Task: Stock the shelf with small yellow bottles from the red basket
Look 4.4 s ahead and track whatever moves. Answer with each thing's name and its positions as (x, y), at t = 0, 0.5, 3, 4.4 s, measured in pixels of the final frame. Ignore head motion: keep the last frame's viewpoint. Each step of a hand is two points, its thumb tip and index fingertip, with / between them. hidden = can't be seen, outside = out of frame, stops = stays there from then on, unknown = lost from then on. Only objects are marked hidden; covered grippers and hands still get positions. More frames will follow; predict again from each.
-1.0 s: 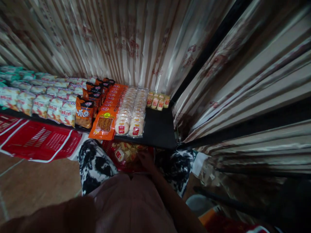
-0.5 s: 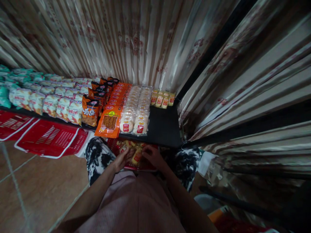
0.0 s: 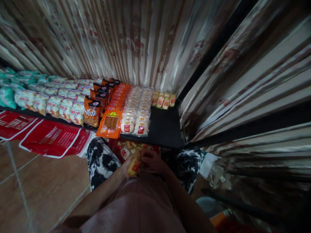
small yellow pack with red label: (134, 165) (153, 145) (176, 104) (175, 101)
left hand: (140, 152)/(144, 158) (145, 148)/(150, 145) (178, 115)/(180, 111) (177, 108)/(180, 108)
right hand: (141, 159)/(143, 158) (157, 142)/(159, 142) (174, 111)/(177, 110) (176, 109)/(176, 108)

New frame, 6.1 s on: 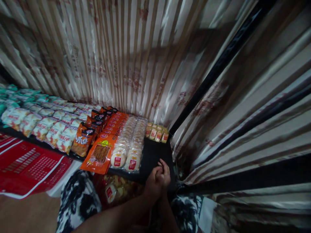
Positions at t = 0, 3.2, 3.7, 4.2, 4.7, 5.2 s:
small yellow pack with red label: hidden hidden hidden hidden (126, 194) (137, 184)
left hand: (162, 175)/(164, 168) (123, 192)/(124, 183) (123, 198)/(122, 195) (122, 188)/(122, 189) (124, 198)/(125, 193) (134, 194)/(133, 184)
right hand: (160, 168)/(160, 160) (129, 192)/(128, 191) (125, 206)/(125, 191) (125, 202)/(123, 193) (137, 197)/(133, 190) (143, 188)/(145, 172)

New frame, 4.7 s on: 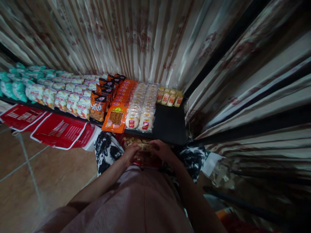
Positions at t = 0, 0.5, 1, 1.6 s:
small yellow pack with red label: (143, 147) (153, 139) (158, 136) (166, 128)
left hand: (142, 149)/(142, 146) (150, 145)/(149, 139) (151, 145)/(157, 139) (161, 136)/(167, 131)
right hand: (153, 149)/(149, 144) (158, 142)/(159, 131) (164, 136)/(162, 130) (168, 127)/(171, 125)

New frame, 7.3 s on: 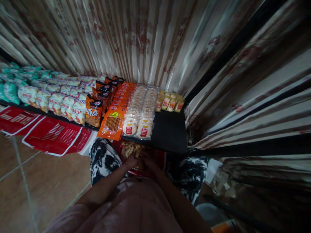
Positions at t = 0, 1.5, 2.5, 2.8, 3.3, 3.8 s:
small yellow pack with red label: hidden (147, 160) (167, 140) (170, 132) (171, 118) (169, 107)
left hand: (139, 159)/(139, 157) (146, 165)/(147, 161) (161, 148)/(163, 144) (164, 141)/(163, 133) (168, 124)/(168, 122) (171, 115)/(173, 114)

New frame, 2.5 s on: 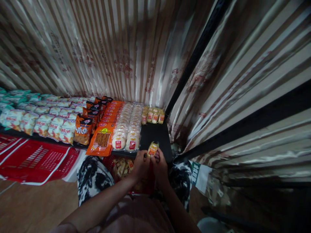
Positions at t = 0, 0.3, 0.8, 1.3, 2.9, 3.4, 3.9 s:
small yellow pack with red label: (153, 150) (155, 142) (154, 129) (152, 120) (150, 118) stops
left hand: (148, 157)/(149, 154) (150, 151)/(150, 144) (153, 135)/(153, 133) (154, 127)/(156, 125) (159, 126)/(162, 121) unknown
right hand: (153, 155)/(156, 148) (155, 147)/(159, 140) (153, 134)/(156, 131) (153, 127)/(154, 123) (149, 126)/(146, 121) unknown

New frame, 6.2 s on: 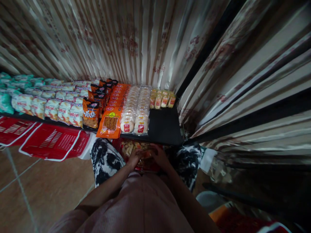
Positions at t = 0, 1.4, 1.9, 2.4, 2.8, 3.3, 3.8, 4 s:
small yellow pack with red label: (145, 154) (164, 131) (166, 124) (168, 115) (167, 109) (166, 106) stops
left hand: (143, 154)/(144, 152) (160, 138)/(162, 134) (163, 130)/(163, 128) (166, 120)/(167, 118) (167, 115)/(166, 112) unknown
right hand: (152, 152)/(149, 146) (166, 138)/(166, 134) (166, 131)/(167, 127) (167, 122)/(169, 117) (166, 116)/(168, 111) (165, 113)/(167, 107) stops

